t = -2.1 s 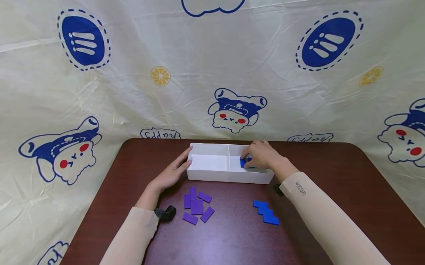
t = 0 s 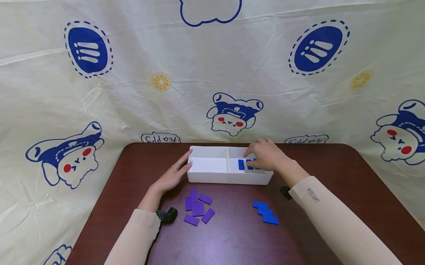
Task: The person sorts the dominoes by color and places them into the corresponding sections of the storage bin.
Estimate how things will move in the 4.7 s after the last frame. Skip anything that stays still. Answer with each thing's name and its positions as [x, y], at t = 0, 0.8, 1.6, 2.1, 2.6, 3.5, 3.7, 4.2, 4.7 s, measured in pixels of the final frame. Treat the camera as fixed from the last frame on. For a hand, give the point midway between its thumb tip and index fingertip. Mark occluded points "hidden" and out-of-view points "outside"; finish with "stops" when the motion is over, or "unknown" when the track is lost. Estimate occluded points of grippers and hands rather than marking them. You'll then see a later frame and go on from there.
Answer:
blue domino: [260, 205] [260, 205] [260, 205] [260, 205] [257, 202] [254, 195] [253, 193] [253, 182] [250, 173]
right hand: [252, 160] [259, 167] [260, 186] [260, 200] [260, 202] [257, 195] [256, 192] [255, 184] [253, 175]

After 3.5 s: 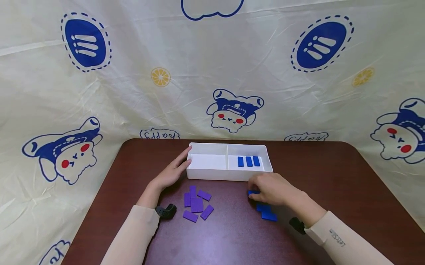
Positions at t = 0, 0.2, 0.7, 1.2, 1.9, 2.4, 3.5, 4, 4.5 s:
blue domino: [253, 193] [253, 190] [253, 180] [250, 171] [243, 159] [240, 158] [233, 158] stops
right hand: [257, 193] [256, 190] [255, 181] [253, 173] [246, 162] [244, 160] [237, 159] stops

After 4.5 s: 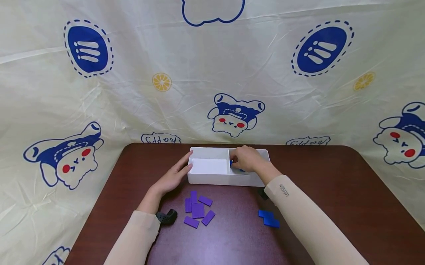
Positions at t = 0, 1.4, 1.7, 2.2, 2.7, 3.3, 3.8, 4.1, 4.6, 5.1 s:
right hand: [238, 164] [242, 160] [244, 159] [253, 164] [259, 178] [264, 193] [265, 208] [265, 211] [267, 213] [267, 208]

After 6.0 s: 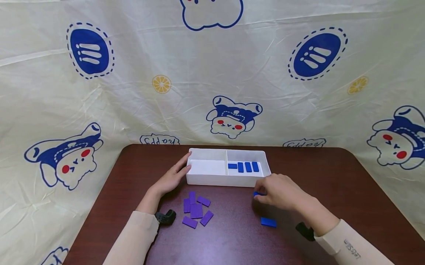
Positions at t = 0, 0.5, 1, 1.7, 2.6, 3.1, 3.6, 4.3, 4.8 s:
blue domino: [258, 194] [256, 187] [252, 177] [249, 168] [241, 167] [235, 169] [231, 171] stops
right hand: [262, 195] [259, 188] [257, 178] [253, 170] [246, 167] [241, 169] stops

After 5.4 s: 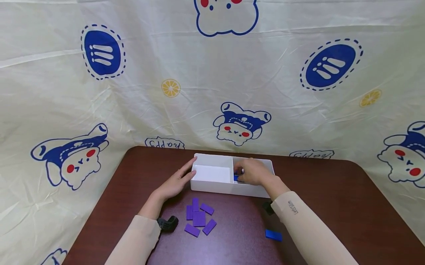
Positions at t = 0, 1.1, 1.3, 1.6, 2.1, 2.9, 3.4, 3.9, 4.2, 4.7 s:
blue domino: [274, 236] [274, 236] [274, 236] [274, 236] [274, 236] [274, 236] [271, 233] [272, 233] [272, 232] [271, 227]
right hand: [243, 176] [256, 176] [257, 178] [261, 181] [266, 192] [272, 221] [273, 232] [274, 233] [274, 232] [275, 227]

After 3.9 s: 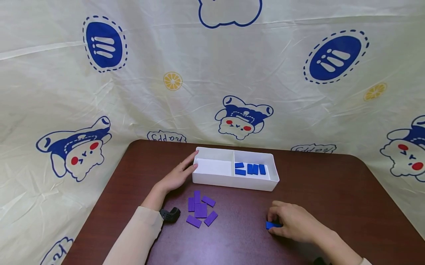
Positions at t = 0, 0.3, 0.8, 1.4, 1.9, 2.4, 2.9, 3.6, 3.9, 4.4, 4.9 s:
blue domino: [272, 225] [272, 224] [272, 220] [273, 206] [272, 196] [272, 185] [270, 179] [264, 172] [263, 171] [260, 170] [257, 172]
right hand: [275, 226] [275, 225] [276, 219] [277, 206] [276, 195] [276, 186] [273, 180] [268, 172] [266, 172] [264, 171] [262, 172]

